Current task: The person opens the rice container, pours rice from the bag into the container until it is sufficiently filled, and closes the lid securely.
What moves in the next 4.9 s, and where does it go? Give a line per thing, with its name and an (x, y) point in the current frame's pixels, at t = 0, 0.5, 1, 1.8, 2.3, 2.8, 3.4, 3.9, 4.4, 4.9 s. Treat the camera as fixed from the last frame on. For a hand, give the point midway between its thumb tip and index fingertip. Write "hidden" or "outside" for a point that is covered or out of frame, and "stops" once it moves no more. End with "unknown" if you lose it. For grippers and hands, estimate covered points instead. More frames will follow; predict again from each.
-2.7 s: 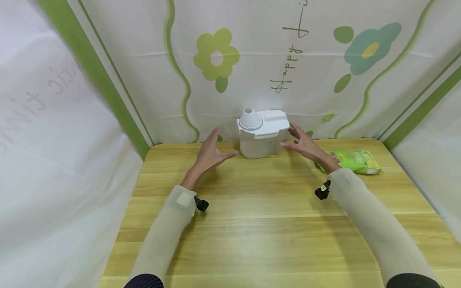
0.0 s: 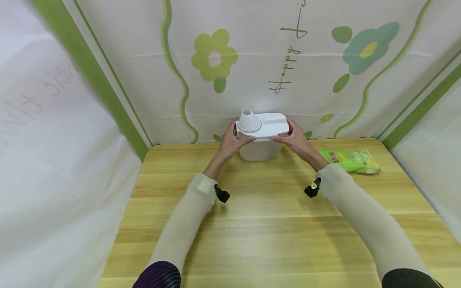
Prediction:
white plastic rice container: (261, 138) (259, 140) (255, 144) (250, 156) (248, 162) stops
left hand: (247, 126) (245, 128) (241, 133) (233, 147) (231, 155) (231, 158) (231, 153) (236, 155) stops
right hand: (276, 126) (274, 128) (272, 132) (268, 144) (265, 151) (266, 155) (268, 155) (274, 152) stops

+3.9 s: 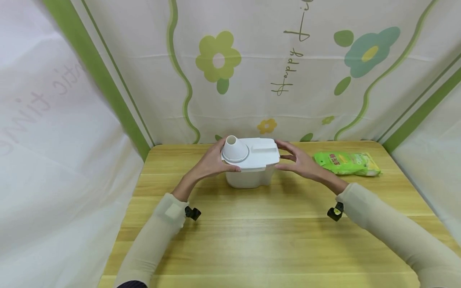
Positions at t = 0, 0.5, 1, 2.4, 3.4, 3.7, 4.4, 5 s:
white plastic rice container: (249, 164) (249, 163) (249, 163) (251, 160) (251, 160) (250, 160) (250, 157) (251, 154)
left hand: (238, 155) (239, 157) (238, 155) (238, 153) (237, 150) (237, 151) (235, 146) (233, 139)
right hand: (276, 153) (277, 153) (278, 153) (283, 148) (279, 142) (270, 145) (262, 148) (262, 147)

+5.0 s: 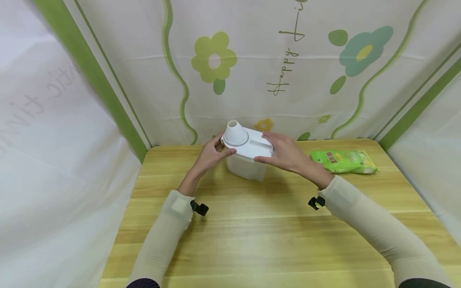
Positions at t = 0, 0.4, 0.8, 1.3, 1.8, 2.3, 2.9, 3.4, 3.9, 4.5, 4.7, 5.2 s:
left hand: (230, 139) (230, 138) (230, 138) (239, 142) (239, 141) (240, 137) (239, 134) (238, 133) (242, 137) stops
right hand: (259, 147) (259, 148) (268, 150) (269, 146) (266, 149) (263, 150) (259, 151) (255, 152) (262, 145) (259, 145) stops

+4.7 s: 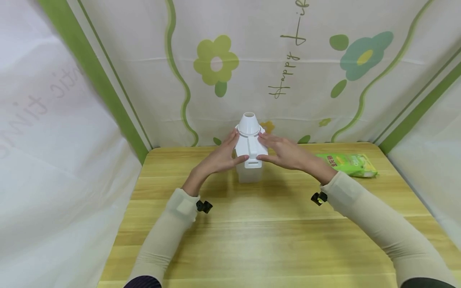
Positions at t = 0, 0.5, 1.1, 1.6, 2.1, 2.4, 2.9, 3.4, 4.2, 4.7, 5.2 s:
right hand: (259, 147) (258, 148) (265, 144) (271, 142) (268, 143) (266, 142) (265, 141) (266, 142) (265, 142) (270, 141) (270, 141)

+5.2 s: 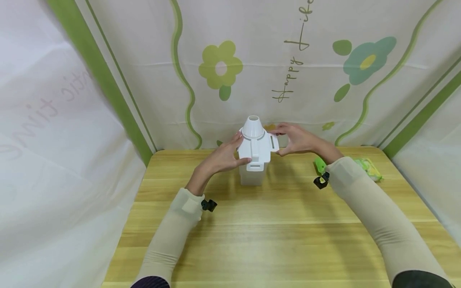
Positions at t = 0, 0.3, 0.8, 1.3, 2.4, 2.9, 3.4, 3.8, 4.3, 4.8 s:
left hand: (247, 147) (247, 147) (247, 146) (253, 144) (251, 147) (239, 145) (234, 141) stops
right hand: (274, 144) (273, 144) (272, 143) (264, 131) (257, 129) (267, 134) (272, 142) (273, 139) (269, 137) (269, 141)

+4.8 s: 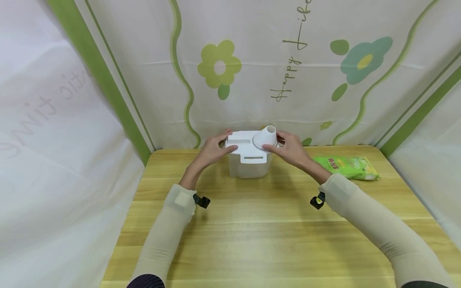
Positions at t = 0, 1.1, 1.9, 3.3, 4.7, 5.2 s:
right hand: (267, 140) (276, 144) (276, 145) (280, 143) (267, 139) (268, 139)

